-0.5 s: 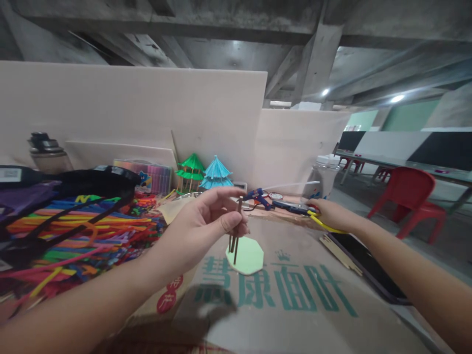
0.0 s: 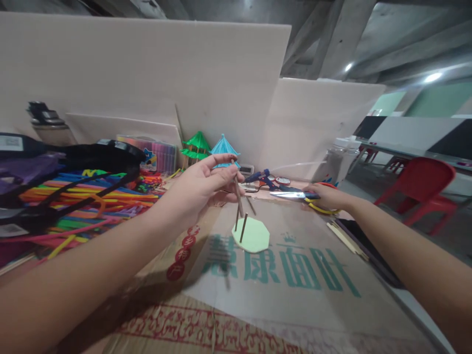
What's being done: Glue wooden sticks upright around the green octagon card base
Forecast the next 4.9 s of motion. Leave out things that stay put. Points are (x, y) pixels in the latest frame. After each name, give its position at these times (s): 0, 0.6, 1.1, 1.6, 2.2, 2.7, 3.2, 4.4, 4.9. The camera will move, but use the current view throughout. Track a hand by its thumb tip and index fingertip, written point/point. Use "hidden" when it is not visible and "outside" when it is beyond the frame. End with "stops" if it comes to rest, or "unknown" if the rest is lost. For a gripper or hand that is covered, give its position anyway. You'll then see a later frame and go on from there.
yellow-handled scissors: (307, 200) (304, 202) (314, 203) (349, 206) (349, 206) (308, 205) (315, 204) hidden (335, 234)
brown wooden stick: (238, 195) (239, 196) (276, 205) (273, 231) (270, 233) (264, 207) (262, 202) (255, 189) (257, 190)
left hand: (245, 168)/(235, 162) (248, 164)/(232, 158) (265, 194)/(254, 204) (272, 242)/(272, 257) (271, 236)/(267, 243) (267, 222)/(261, 218) (265, 213)/(263, 209) (260, 198)/(257, 196) (256, 198)/(263, 199)
right hand: (309, 202)/(301, 197) (305, 203)/(304, 200) (276, 215)/(267, 211) (271, 221)/(275, 193) (279, 213)/(280, 214) (313, 207)/(305, 200) (311, 207)/(307, 196) unknown

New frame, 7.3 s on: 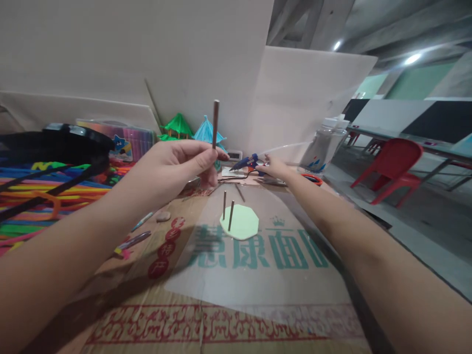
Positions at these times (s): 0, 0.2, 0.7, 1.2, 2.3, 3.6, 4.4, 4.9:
blue hot glue gun: (249, 163) (247, 162) (249, 126) hidden (264, 145) (251, 157) (248, 163) (249, 163)
brown wooden stick: (215, 128) (220, 131) (194, 141) (208, 150) (210, 151) (199, 142) (204, 144) (207, 147)
left hand: (221, 152)/(223, 163) (220, 155)/(217, 169) (203, 135)/(199, 148) (205, 145)/(207, 150) (202, 145)/(207, 150) (210, 138)/(206, 148) (212, 142)/(208, 157) (215, 145)/(211, 159)
right hand: (255, 167)/(262, 158) (250, 169)/(252, 167) (256, 155)/(254, 160) (254, 173)/(257, 181) (251, 177)/(260, 180) (248, 165)/(251, 163) (252, 168)/(254, 165) (252, 169)/(254, 166)

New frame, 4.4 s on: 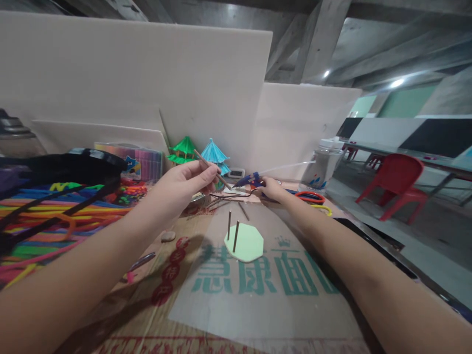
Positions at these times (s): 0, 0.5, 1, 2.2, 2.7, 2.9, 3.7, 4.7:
brown wooden stick: (212, 169) (215, 172) (217, 174) (253, 231) (255, 240) (259, 242) (259, 241) (257, 246)
left hand: (219, 168)/(216, 180) (222, 171)/(218, 181) (224, 173)/(220, 183) (254, 220)/(249, 218) (234, 264)/(232, 210) (232, 234)/(226, 206) (230, 222)/(231, 212) (238, 266)/(241, 240)

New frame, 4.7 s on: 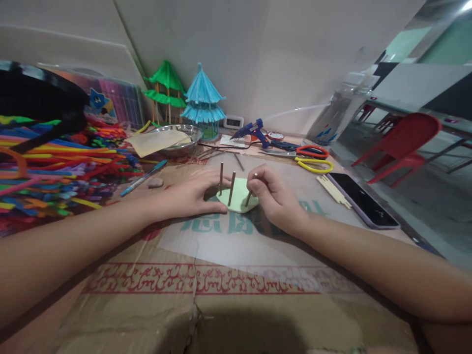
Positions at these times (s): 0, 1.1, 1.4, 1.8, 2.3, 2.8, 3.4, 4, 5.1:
left hand: (229, 212)/(234, 190) (228, 209)/(235, 189) (229, 208)/(235, 190) (228, 208)/(234, 190) (228, 208)/(236, 190) (229, 210)/(236, 189) (230, 210)/(237, 190) (229, 210)/(236, 189) (229, 212)/(238, 180)
right hand: (249, 180)/(249, 188) (245, 185)/(246, 190) (245, 185)/(246, 191) (245, 186)/(247, 192) (257, 186)/(249, 168) (245, 191)/(243, 183) (241, 192)/(242, 193) (241, 192)/(246, 199) (240, 192)/(246, 198)

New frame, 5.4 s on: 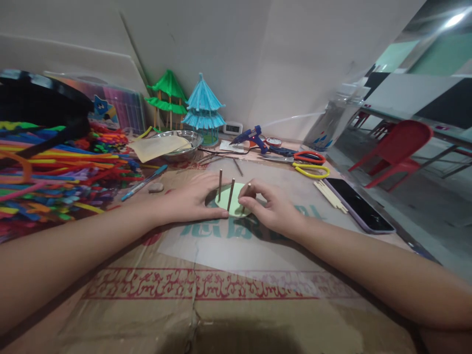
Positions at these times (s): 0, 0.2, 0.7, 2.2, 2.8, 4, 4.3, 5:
brown wooden stick: (246, 199) (245, 199) (246, 199) (245, 199) (246, 198) (238, 193) stops
left hand: (231, 216)/(237, 189) (230, 215)/(235, 189) (229, 216)/(237, 187) (229, 214)/(235, 190) (229, 214)/(237, 191) (222, 203)/(229, 176) (217, 194)/(223, 178) (228, 194)/(222, 197)
right hand: (239, 198)/(243, 201) (242, 195)/(241, 192) (242, 195)/(247, 203) (242, 193)/(245, 197) (243, 195)/(247, 197) (251, 175)/(246, 175) (251, 177)/(246, 178) (233, 195)/(236, 199)

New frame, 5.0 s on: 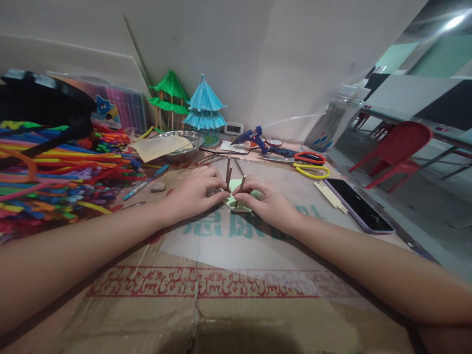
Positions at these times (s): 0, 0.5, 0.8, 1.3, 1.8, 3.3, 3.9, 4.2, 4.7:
green octagon card base: (238, 195) (241, 195) (239, 195) (239, 194) (240, 195) (251, 198) (255, 197) (249, 195) (246, 196)
brown wooden stick: (240, 192) (240, 192) (240, 192) (240, 192) (238, 193) (270, 195) stops
left hand: (230, 194)/(224, 197) (227, 199)/(225, 195) (228, 203)/(225, 194) (228, 202)/(225, 192) (226, 199)/(228, 193) (232, 212)/(226, 207) (233, 213)/(240, 208) (230, 203)/(233, 191) (215, 184)/(219, 182)
right hand: (234, 195)/(237, 199) (250, 188)/(250, 191) (247, 204)/(247, 207) (244, 208)/(244, 207) (240, 194)/(237, 189) (253, 186)/(247, 171) (258, 180)/(253, 175) (261, 188)/(254, 183) (247, 169)/(252, 176)

